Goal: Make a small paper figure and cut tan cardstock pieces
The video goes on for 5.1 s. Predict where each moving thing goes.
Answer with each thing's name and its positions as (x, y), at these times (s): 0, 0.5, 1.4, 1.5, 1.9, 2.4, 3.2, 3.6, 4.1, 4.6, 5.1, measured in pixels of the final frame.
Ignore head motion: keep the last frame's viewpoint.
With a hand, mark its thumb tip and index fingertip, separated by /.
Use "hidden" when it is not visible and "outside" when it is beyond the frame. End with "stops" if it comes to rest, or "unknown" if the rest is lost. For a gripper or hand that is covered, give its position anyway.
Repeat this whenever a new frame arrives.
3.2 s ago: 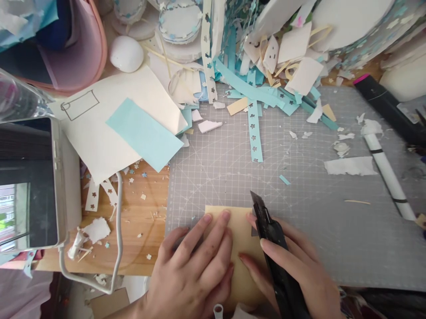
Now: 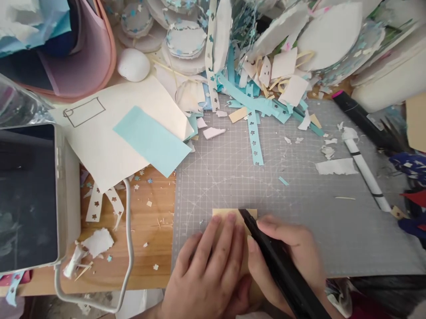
black utility knife: hidden (273, 263) (272, 268) (273, 268) (274, 270) (310, 267) (280, 271) (274, 268) (279, 276) (334, 274) (276, 287)
long tan cardstock sheet: (241, 259) (242, 259) (241, 261) (242, 261) (242, 261) (250, 259) (242, 260) (242, 258) (242, 274) (248, 266) (243, 270)
left hand: (247, 268)/(242, 229) (247, 267)/(242, 228) (244, 269)/(241, 229) (244, 269)/(241, 228) (241, 265)/(242, 228) (248, 268)/(241, 227) (241, 270)/(240, 235) (241, 274)/(239, 241) (236, 287)/(238, 248) (237, 288)/(239, 246) (238, 289)/(238, 250)

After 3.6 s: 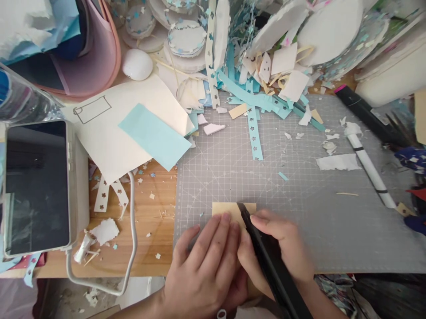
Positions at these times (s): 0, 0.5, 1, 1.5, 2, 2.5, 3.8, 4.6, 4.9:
black utility knife: (270, 259) (275, 265) (326, 262) (271, 275) (271, 273) (271, 272) (272, 267) (267, 271) (267, 273)
long tan cardstock sheet: (240, 250) (239, 264) (245, 257) (241, 261) (240, 260) (239, 260) (238, 263) (236, 255) (236, 255)
left hand: (238, 264)/(238, 233) (233, 277)/(237, 240) (235, 278)/(237, 238) (235, 279)/(236, 242) (235, 280)/(235, 244) (235, 281)/(236, 244) (237, 275)/(235, 237) stops
right hand: (238, 232)/(253, 245) (244, 233)/(248, 221) (279, 243)/(280, 230) (242, 253)/(235, 233) (242, 252)/(233, 231) (240, 251)/(232, 231) (244, 226)/(251, 245) (245, 231)/(247, 250) (248, 235)/(244, 252)

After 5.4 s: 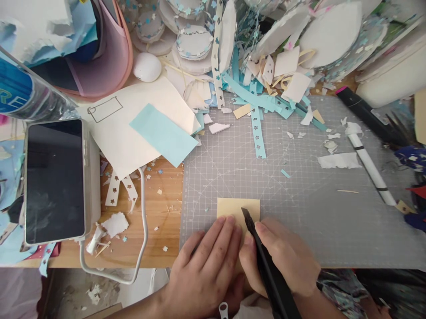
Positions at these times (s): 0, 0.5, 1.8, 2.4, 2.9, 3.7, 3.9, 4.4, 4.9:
black utility knife: (268, 266) (267, 269) (322, 290) (375, 257) (316, 257) (302, 251) (303, 252) (305, 248) (309, 247)
long tan cardstock sheet: (240, 244) (240, 241) (251, 255) (260, 259) (251, 261) (248, 259) (249, 260) (247, 258) (248, 254)
left hand: (239, 263)/(240, 231) (237, 265)/(241, 232) (241, 271)/(241, 234) (253, 270)/(245, 237) (242, 267)/(241, 246) (237, 265)/(240, 245) (239, 266)/(240, 245) (236, 264)/(240, 241) (235, 262)/(239, 240)
right hand: (253, 231)/(250, 251) (251, 236)/(248, 250) (276, 244)/(287, 240) (312, 223)/(290, 216) (246, 232)/(260, 235) (240, 226)/(255, 230) (245, 226)/(256, 231) (245, 228)/(259, 234) (249, 223)/(266, 234)

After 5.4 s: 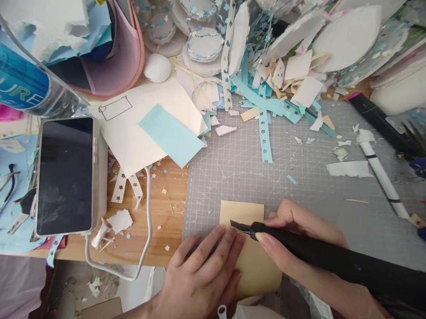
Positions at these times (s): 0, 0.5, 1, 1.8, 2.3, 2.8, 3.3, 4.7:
black utility knife: (323, 256) (330, 257) (336, 257) (342, 259) (380, 269) (326, 270) (390, 310) outside
long tan cardstock sheet: (252, 257) (253, 256) (254, 256) (253, 255) (256, 266) (266, 276) outside outside
left hand: (236, 266)/(243, 242) (236, 264)/(244, 239) (237, 266)/(243, 240) (236, 266)/(243, 240) (241, 270)/(245, 241) (249, 271)/(253, 249) (236, 281)/(253, 277) outside
right hand: (260, 229)/(281, 243) (265, 232)/(286, 242) (273, 235)/(293, 245) (278, 231)/(296, 245) (305, 216)/(314, 215) (280, 222)/(274, 209) (314, 251)/(322, 230) outside

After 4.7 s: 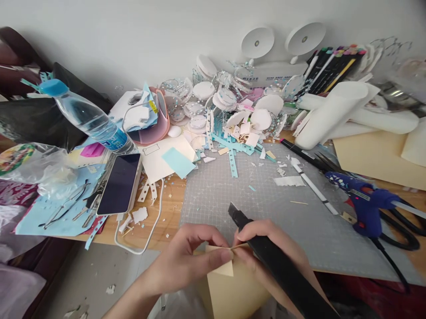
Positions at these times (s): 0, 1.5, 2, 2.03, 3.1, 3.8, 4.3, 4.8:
black utility knife: (276, 264) (292, 226) (293, 246) (291, 248) (316, 255) (356, 295) (360, 305) (362, 279)
long tan cardstock sheet: (236, 291) (238, 237) (198, 237) (195, 241) (194, 241) (209, 279) (207, 289) (207, 275)
small tan cardstock piece: (222, 264) (219, 214) (218, 216) (219, 216) hidden hidden hidden hidden
left hand: (234, 252)/(230, 266) (214, 215)/(218, 206) (214, 223)/(224, 213) (215, 221)/(225, 211) (241, 221)/(246, 209) (238, 252)/(233, 215) (238, 261)/(228, 239) (233, 246)/(224, 233)
right hand: (236, 244)/(238, 243) (256, 190)/(259, 185) (259, 204)/(264, 201) (258, 205)/(262, 202) (260, 217)/(261, 213) (261, 238)/(266, 240) (263, 245)/(269, 248) (271, 228)/(277, 229)

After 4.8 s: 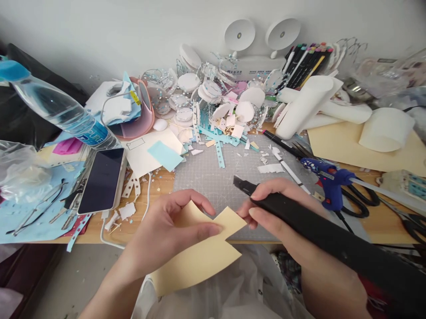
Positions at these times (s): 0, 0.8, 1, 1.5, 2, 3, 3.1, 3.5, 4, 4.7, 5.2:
black utility knife: (319, 235) (314, 241) (299, 235) (289, 218) (309, 233) (322, 238) (323, 239) (303, 239) (286, 234) (243, 230) (221, 224)
long tan cardstock sheet: (194, 254) (199, 233) (194, 217) (198, 204) (212, 189) (233, 195) (237, 197) (238, 201) (244, 207) (250, 195) (245, 194)
left hand: (219, 227)/(211, 217) (230, 209)/(230, 193) (229, 192)/(238, 178) (216, 217)/(212, 187) (247, 226)/(239, 202) (195, 214)/(212, 208) (193, 209)/(208, 206) (193, 209)/(205, 200) (191, 204)/(208, 187) (210, 241)/(210, 216) (199, 233)/(203, 214)
right hand: (251, 205)/(256, 205) (260, 205)/(268, 199) (263, 198)/(269, 195) (258, 192)/(265, 189) (276, 199)/(290, 201) unknown

